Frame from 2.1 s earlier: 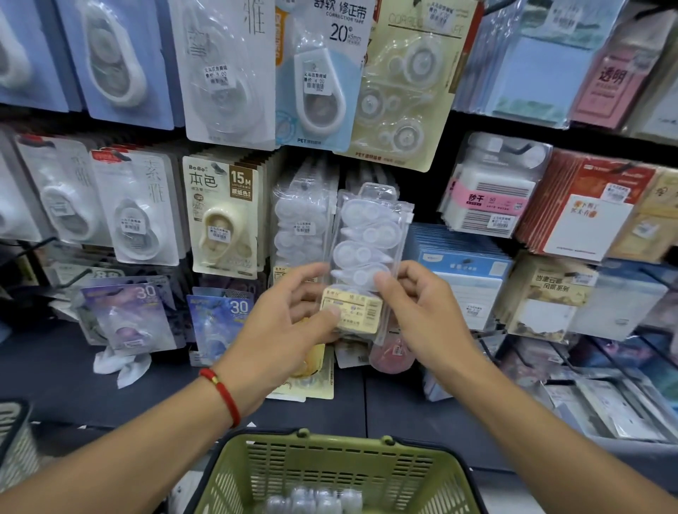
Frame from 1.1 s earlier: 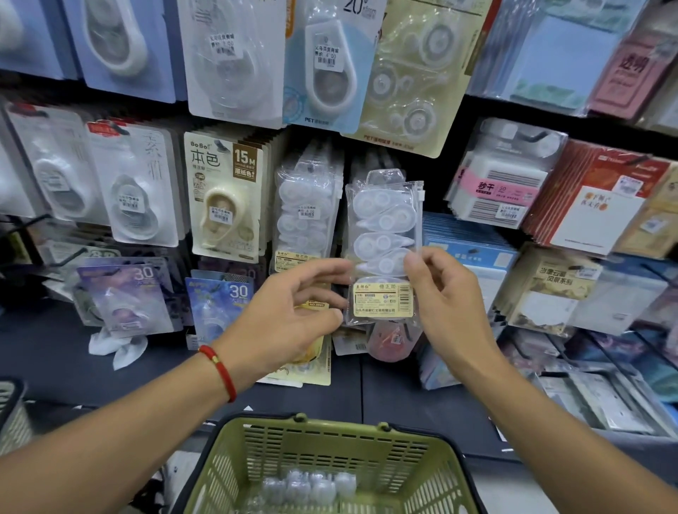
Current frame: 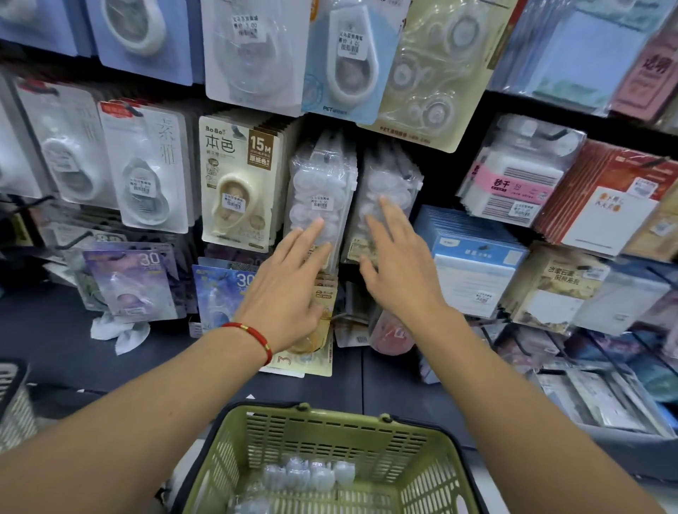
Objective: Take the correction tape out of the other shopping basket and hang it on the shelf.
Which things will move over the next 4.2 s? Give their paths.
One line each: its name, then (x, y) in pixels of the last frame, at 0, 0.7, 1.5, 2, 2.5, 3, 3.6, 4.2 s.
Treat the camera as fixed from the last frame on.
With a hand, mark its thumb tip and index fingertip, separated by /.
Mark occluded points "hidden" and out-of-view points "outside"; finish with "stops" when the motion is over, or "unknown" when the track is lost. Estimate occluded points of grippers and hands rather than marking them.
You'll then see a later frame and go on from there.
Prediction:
clear correction tape multipack: (252, 507) (252, 507) outside (263, 487) (253, 479) (249, 502) hidden hidden
clear correction tape multipack: hidden outside outside outside (308, 495) (288, 483) (245, 482) (265, 487)
left hand: (317, 297)/(329, 236) (243, 422)/(272, 397) outside/(227, 482) (273, 489)/(266, 468) (267, 483)/(256, 466) outside/(253, 471) outside/(241, 469) outside/(263, 473)
right hand: (364, 255)/(369, 212) (321, 393)/(320, 393) outside/(273, 491) outside/(275, 460) (336, 482)/(329, 465) (318, 466)/(320, 444) outside (370, 513)/(362, 490)

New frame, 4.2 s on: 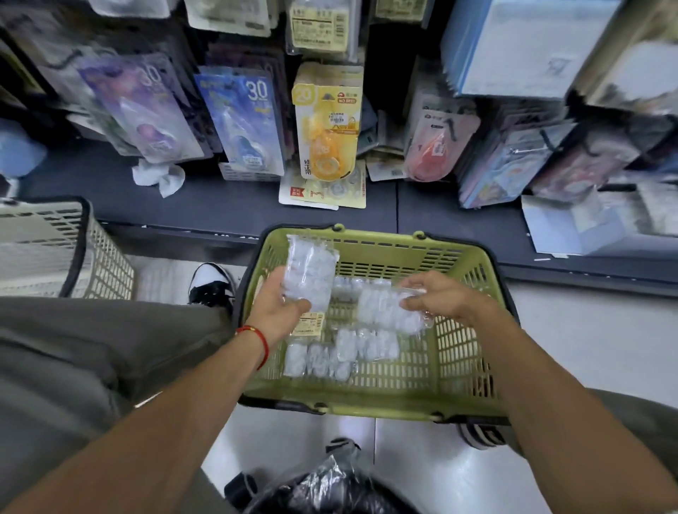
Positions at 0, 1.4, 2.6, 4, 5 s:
clear correction tape multipack: (309, 284) outside outside hidden hidden
clear correction tape multipack: (392, 307) outside hidden hidden hidden
left hand: (310, 304)/(306, 276) (322, 36)/outside (337, 11)/outside (377, 58)/outside (292, 176)/(314, 145)
right hand: (402, 305)/(396, 292) outside outside outside (384, 148)/(375, 146)

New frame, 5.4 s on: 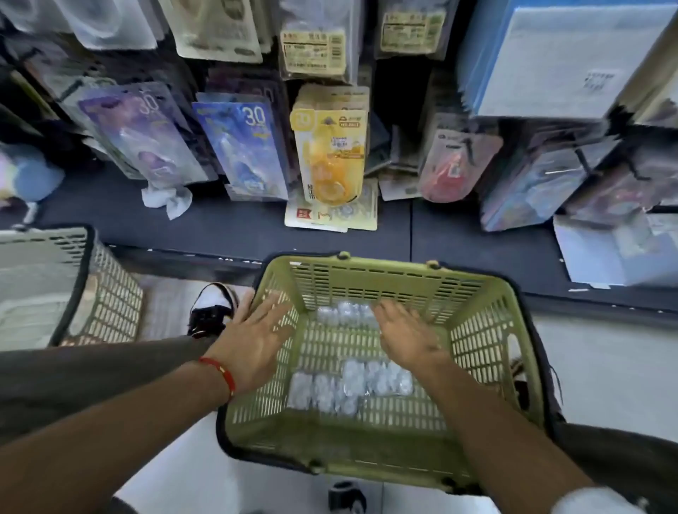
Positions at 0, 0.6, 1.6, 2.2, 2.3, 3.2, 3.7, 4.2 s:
clear correction tape multipack: (347, 315) (356, 324) (309, 350) (315, 356) (310, 359) hidden hidden hidden
clear correction tape multipack: (377, 378) (377, 378) (377, 378) (368, 398) (364, 390) (300, 329) (292, 322) (335, 312)
clear correction tape multipack: (321, 393) (321, 393) (321, 393) (321, 393) (321, 393) (321, 393) (339, 400) (418, 321)
left hand: (267, 355)/(290, 324) (340, 368)/(332, 355) (328, 344)/(314, 316) (313, 343)/(294, 311) (308, 346)/(294, 316) (314, 334)/(287, 307) (302, 328)/(282, 301) (348, 318)/(334, 287)
right hand: (391, 330)/(374, 302) (388, 349)/(372, 317) (386, 355)/(384, 343) (393, 419)/(394, 379) (388, 402)/(387, 378) (352, 355)/(352, 351) (351, 392)/(338, 378) (413, 273)/(451, 311)

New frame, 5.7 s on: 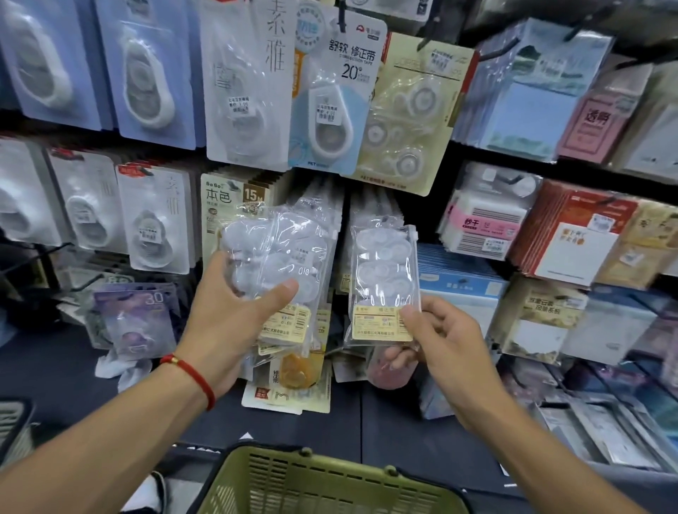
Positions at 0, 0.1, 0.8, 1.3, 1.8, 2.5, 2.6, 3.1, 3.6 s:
clear correction tape multipack: (249, 260) (249, 260) (300, 312) (287, 303) (326, 330) (373, 263) (373, 263) hidden hidden
clear correction tape multipack: (293, 278) (294, 278) (366, 299) (378, 282) (374, 240) hidden hidden hidden hidden
clear correction tape multipack: (382, 281) (383, 281) (375, 218) hidden hidden hidden hidden hidden hidden
clear correction tape multipack: hidden hidden hidden hidden (291, 290) (300, 301) (320, 307) (375, 283) (371, 252)
left hand: (297, 291)/(266, 251) (297, 290)/(267, 250) (322, 299)/(310, 284) (298, 282)/(279, 261) (335, 314)/(312, 285) (304, 315)/(298, 270) (318, 325)/(307, 277) (338, 344)/(337, 278) (310, 320)/(320, 264)
right hand: (403, 308)/(394, 312) (403, 307)/(397, 307) (390, 299)/(384, 301) (406, 274)/(404, 279) (347, 330)/(347, 340) (397, 283)/(404, 276) (374, 298)/(371, 294) (400, 274)/(387, 289) (361, 324)/(353, 276)

